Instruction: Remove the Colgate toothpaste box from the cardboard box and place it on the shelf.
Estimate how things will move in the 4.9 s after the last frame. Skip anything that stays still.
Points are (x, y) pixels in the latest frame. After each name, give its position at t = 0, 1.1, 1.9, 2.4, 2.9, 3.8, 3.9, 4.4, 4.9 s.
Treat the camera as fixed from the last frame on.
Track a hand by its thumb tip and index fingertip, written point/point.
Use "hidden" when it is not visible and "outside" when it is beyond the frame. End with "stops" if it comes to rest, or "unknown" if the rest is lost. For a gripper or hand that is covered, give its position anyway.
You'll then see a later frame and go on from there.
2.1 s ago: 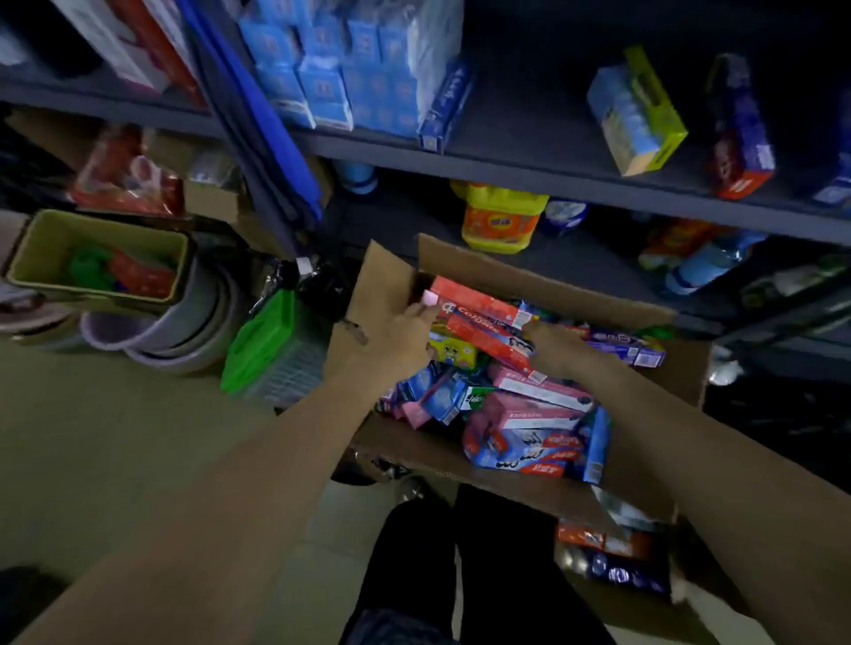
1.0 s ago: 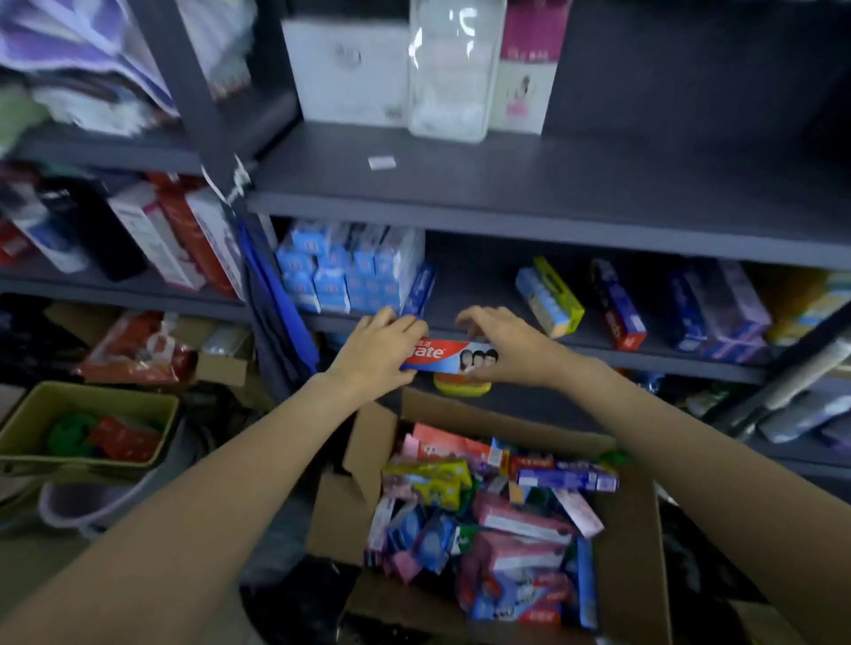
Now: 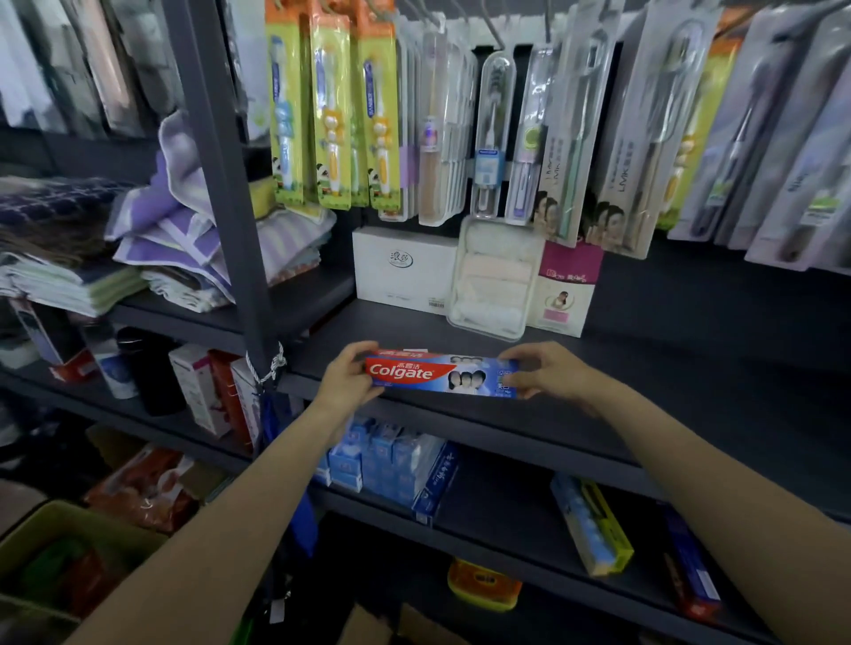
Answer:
red and blue Colgate toothpaste box: (441, 375) (390, 318) (387, 305) hidden hidden (378, 309) stops
red and blue Colgate toothpaste box: outside outside outside outside outside (375, 422) (372, 414) (389, 352) (389, 286)
left hand: (376, 379)/(381, 348) (346, 365)/(358, 347) (347, 369)/(358, 354) outside outside (334, 446)/(338, 383) (337, 418)/(330, 355) (334, 359)/(346, 328) (324, 345)/(335, 314)
right hand: (501, 382)/(495, 364) (429, 321)/(433, 312) (436, 315)/(424, 305) outside outside (425, 435)/(422, 408) (426, 422)/(423, 394) (433, 366)/(430, 336) (425, 296)/(434, 284)

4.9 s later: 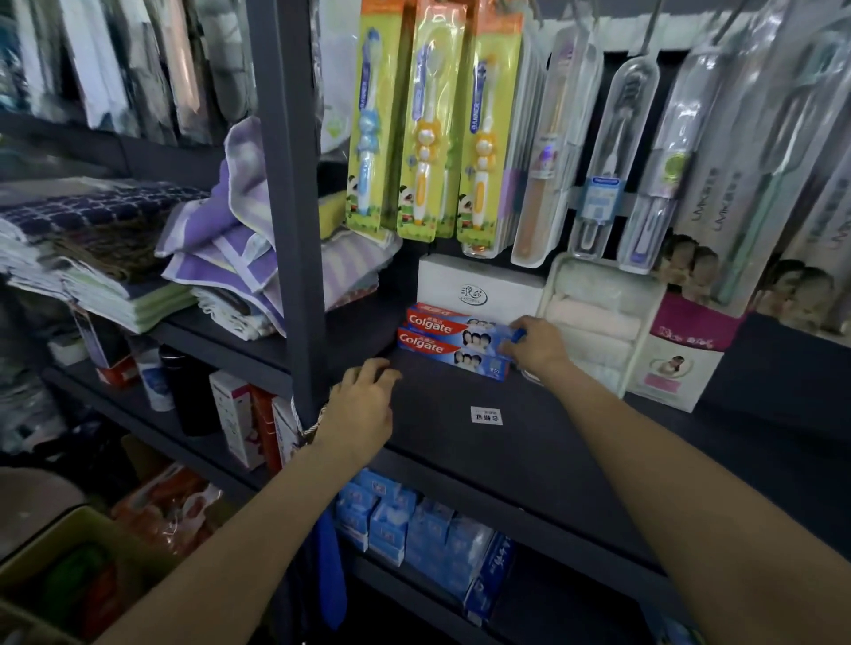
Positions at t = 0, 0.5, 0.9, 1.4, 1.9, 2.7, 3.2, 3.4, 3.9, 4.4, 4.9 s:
red and navy Zhonghua toothpaste box: outside outside outside outside outside outside (514, 419) (505, 340) (471, 304) stops
left hand: (382, 400)/(397, 362) (388, 425)/(403, 390) outside outside outside outside (412, 457)/(432, 402) (381, 429)/(396, 384) (417, 404)/(429, 368) (415, 421)/(428, 390) outside
right hand: (503, 346)/(512, 331) (522, 341)/(520, 323) (501, 629)/(473, 639) outside outside outside (584, 466)/(611, 465) (556, 365)/(578, 364) (502, 335)/(525, 322) (515, 345)/(530, 332) (594, 610)/(569, 611)

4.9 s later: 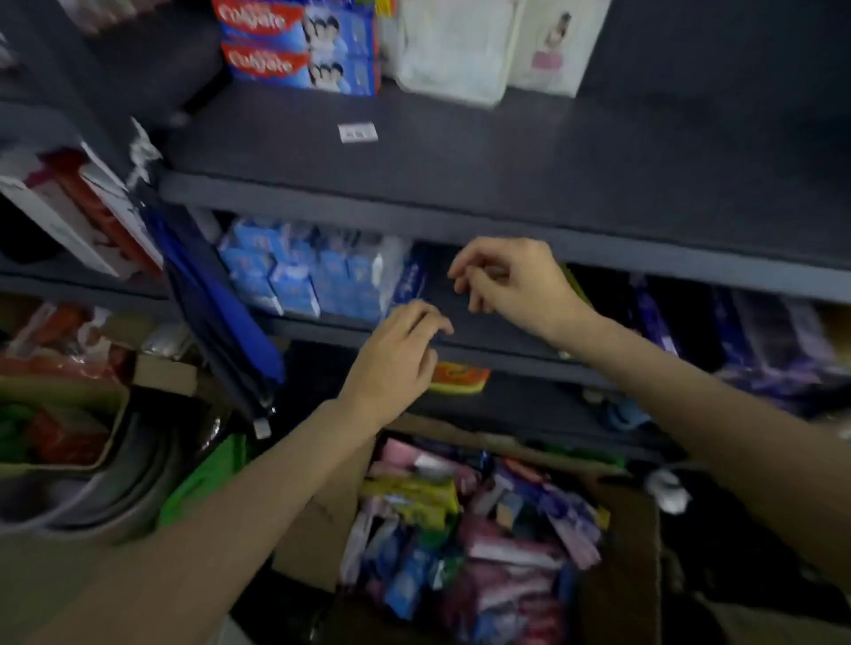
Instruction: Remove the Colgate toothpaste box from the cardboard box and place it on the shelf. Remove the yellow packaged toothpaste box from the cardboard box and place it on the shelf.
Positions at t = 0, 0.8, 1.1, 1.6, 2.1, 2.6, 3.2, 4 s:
yellow children's toothpaste box: (412, 493) (403, 498) (398, 500) (407, 509) (347, 216) (291, 71) stops
yellow children's toothpaste box: (423, 515) (423, 515) (423, 515) (423, 515) (423, 515) (423, 515) (423, 515) (357, 297)
left hand: (425, 342)/(442, 332) (367, 510)/(379, 489) (353, 521)/(365, 503) (369, 510)/(377, 489) (267, 239)/(274, 195) (174, 193)/(171, 150) (305, 394)/(315, 375) (225, 302)/(233, 275)
right hand: (474, 268)/(452, 275) (438, 519)/(430, 490) (446, 512)/(422, 476) (451, 499)/(431, 476) (362, 187)/(368, 166) (333, 51)/(322, 43) (362, 378)/(356, 388) (364, 285)/(350, 254)

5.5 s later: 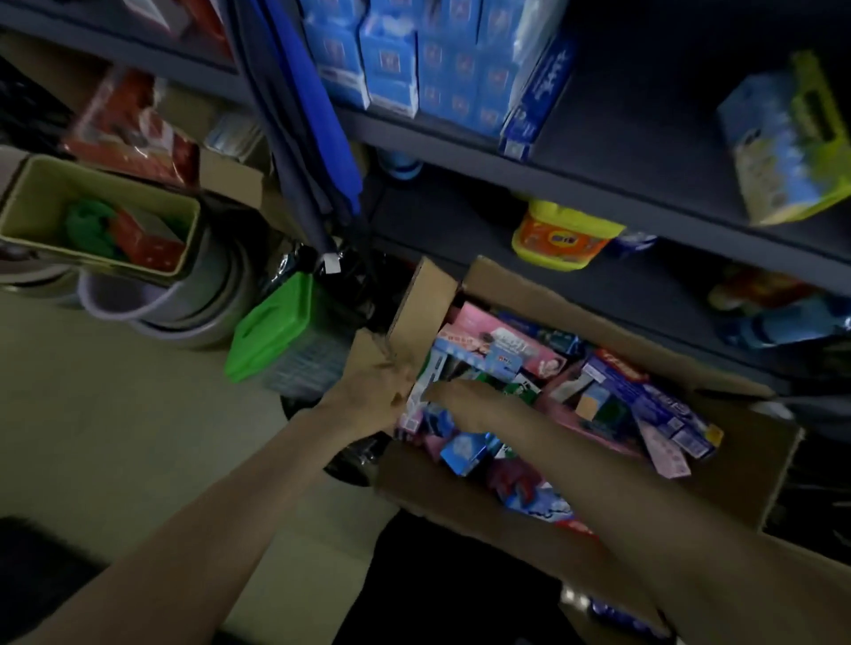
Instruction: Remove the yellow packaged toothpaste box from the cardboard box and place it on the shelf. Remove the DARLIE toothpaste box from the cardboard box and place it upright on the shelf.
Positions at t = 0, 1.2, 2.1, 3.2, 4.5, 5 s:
green and blue DARLIE toothpaste box: (441, 420) outside hidden outside hidden hidden
green and blue DARLIE toothpaste box: (469, 450) (469, 450) (469, 450) (469, 450) (469, 450) (482, 419)
left hand: (404, 382)/(415, 367) outside unknown
right hand: (433, 410)/(430, 404) outside outside outside (505, 393)/(527, 374) (474, 377)/(471, 344)

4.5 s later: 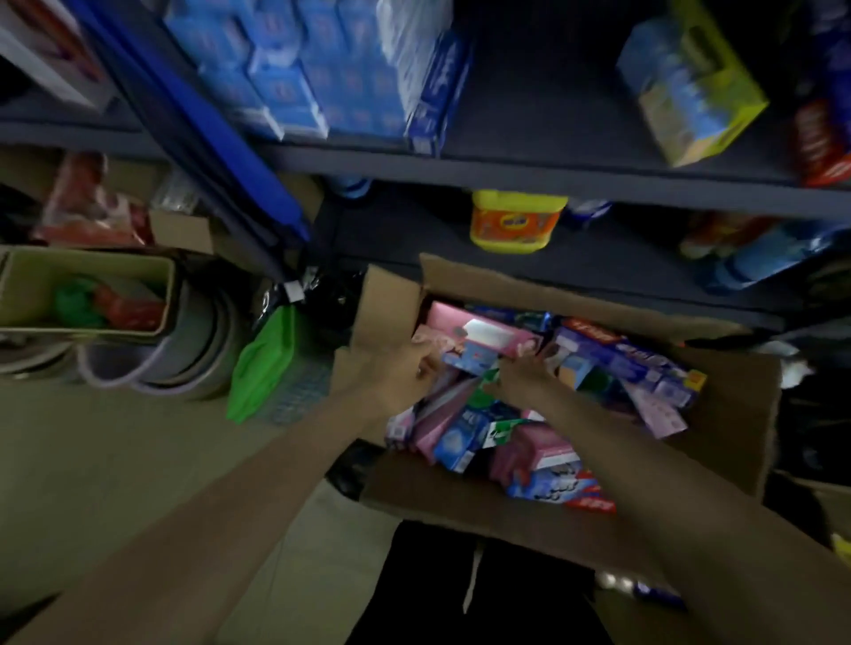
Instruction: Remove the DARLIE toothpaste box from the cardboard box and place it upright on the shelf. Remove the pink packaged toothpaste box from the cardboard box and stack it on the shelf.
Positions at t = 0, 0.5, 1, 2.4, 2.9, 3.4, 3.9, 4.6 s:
green and blue DARLIE toothpaste box: (468, 428) (441, 413) hidden outside outside outside stops
pink toothpaste box: hidden hidden hidden hidden hidden hidden (617, 421) (512, 408)
left hand: (432, 364)/(438, 358) (430, 362)/(429, 338) outside outside outside outside (621, 347)/(633, 344) (508, 388)/(502, 390)
right hand: (479, 385)/(501, 362) (437, 375)/(431, 343) outside outside outside outside (680, 407)/(672, 402) (524, 424)/(510, 396)

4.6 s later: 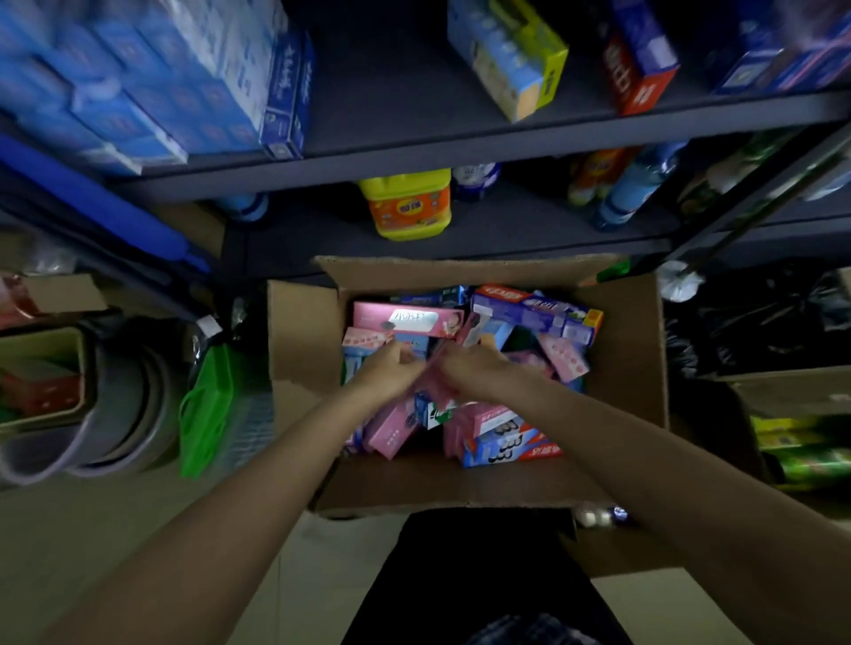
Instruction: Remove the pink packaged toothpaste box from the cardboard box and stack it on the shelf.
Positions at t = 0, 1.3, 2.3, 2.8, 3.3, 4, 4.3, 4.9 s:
pink toothpaste box: (436, 376) outside outside outside stops
pink toothpaste box: (484, 419) (484, 419) (484, 419) (484, 419) (464, 433) (456, 267) (513, 91) outside
left hand: (426, 359)/(423, 362) outside outside outside (436, 406)/(435, 376) (459, 304)/(459, 256) outside unknown
right hand: (456, 389)/(439, 367) outside outside outside (497, 408)/(478, 404) (462, 301)/(457, 254) outside outside

